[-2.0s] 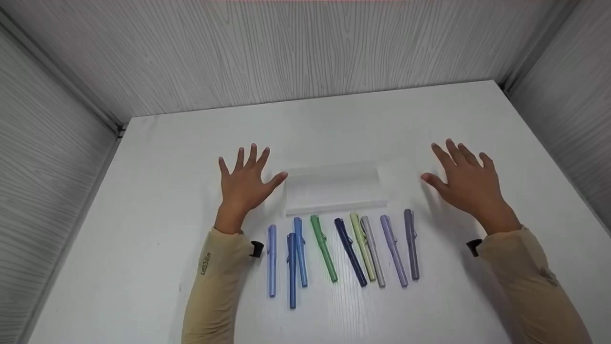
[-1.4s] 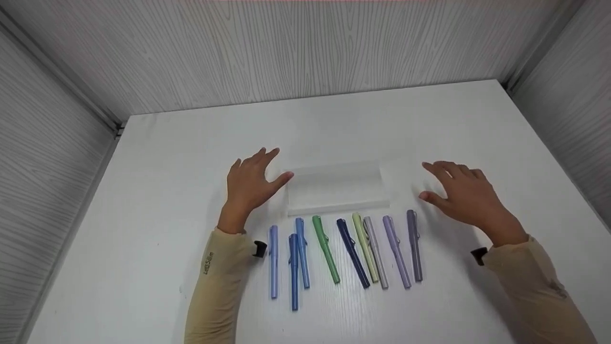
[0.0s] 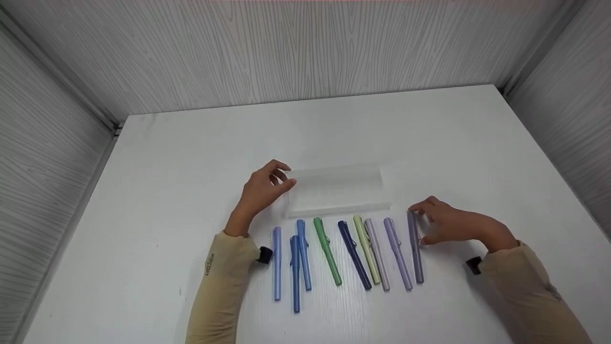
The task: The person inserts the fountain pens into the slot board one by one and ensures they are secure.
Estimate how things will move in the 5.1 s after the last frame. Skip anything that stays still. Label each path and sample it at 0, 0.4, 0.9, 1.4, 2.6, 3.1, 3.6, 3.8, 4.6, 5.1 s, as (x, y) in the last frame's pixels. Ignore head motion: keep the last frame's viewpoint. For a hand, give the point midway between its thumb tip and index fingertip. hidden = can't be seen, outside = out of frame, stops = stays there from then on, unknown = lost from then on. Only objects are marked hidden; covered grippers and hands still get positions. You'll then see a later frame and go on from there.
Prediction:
dark purple fountain pen: (415, 247) (415, 247) (415, 248) (417, 245) (412, 219) (409, 202) (400, 188) (398, 181) (389, 168) (387, 170)
right hand: (410, 223) (410, 224) (411, 223) (412, 219) (410, 194) (406, 177) (399, 164) (397, 157) (391, 150) (385, 153)

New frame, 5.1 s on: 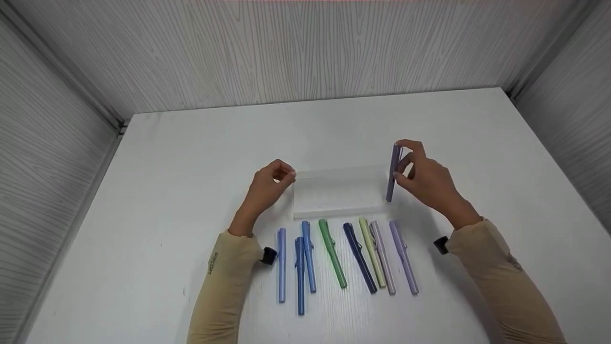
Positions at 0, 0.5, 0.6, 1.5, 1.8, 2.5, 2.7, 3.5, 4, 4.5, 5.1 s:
right hand: (392, 156) (388, 155) (388, 156) (387, 155) (388, 154) (394, 182) (396, 199) (399, 231) stops

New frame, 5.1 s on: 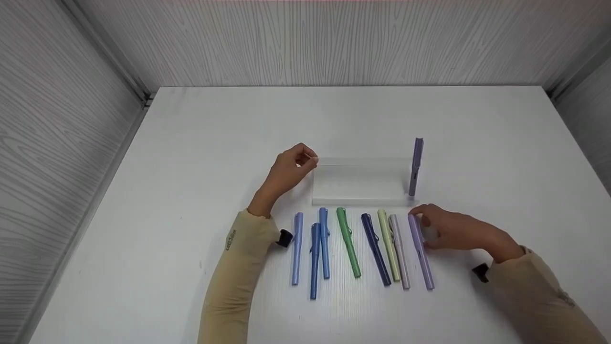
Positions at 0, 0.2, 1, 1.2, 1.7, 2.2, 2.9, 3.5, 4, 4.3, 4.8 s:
lavender fountain pen: (421, 251) (422, 251) (427, 249) (427, 247) (427, 241) (426, 233) (423, 222) (420, 201) (420, 182) (418, 177) (414, 172)
right hand: (414, 226) (413, 225) (417, 221) (418, 218) (418, 213) (420, 206) (421, 196) (422, 178) (425, 163) (422, 159) (419, 158)

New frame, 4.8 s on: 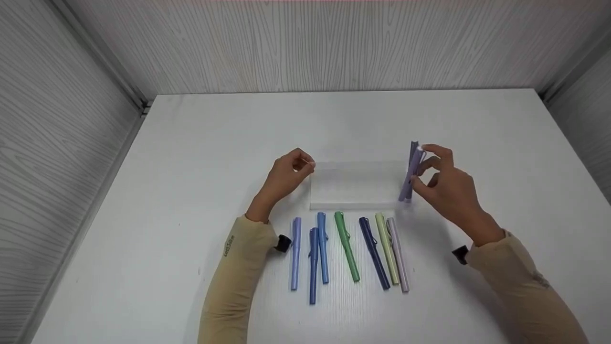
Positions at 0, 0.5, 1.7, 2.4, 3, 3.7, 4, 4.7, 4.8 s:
right hand: (415, 160) (409, 158) (404, 159) (402, 156) (403, 156) (394, 179) (391, 193) (389, 218) (390, 221)

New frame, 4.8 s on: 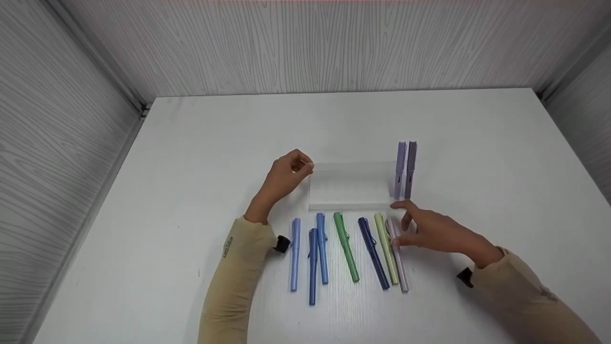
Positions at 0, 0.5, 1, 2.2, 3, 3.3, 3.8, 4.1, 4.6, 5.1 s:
pale lilac fountain pen: (397, 254) (397, 254) (398, 255) (404, 253) (408, 243) (404, 230) (401, 210) (399, 201) (399, 183) (398, 176)
right hand: (388, 221) (386, 228) (383, 229) (390, 227) (393, 215) (393, 202) (392, 185) (392, 177) (397, 160) (397, 155)

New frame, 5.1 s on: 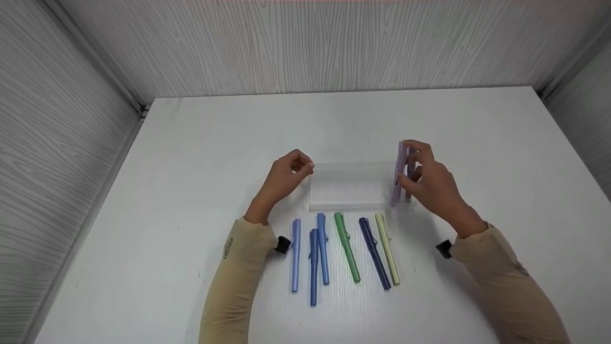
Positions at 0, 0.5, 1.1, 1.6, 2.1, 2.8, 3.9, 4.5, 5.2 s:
right hand: (398, 155) (395, 151) (390, 152) (386, 156) (388, 156) (389, 154) (382, 189) (382, 215) (382, 222)

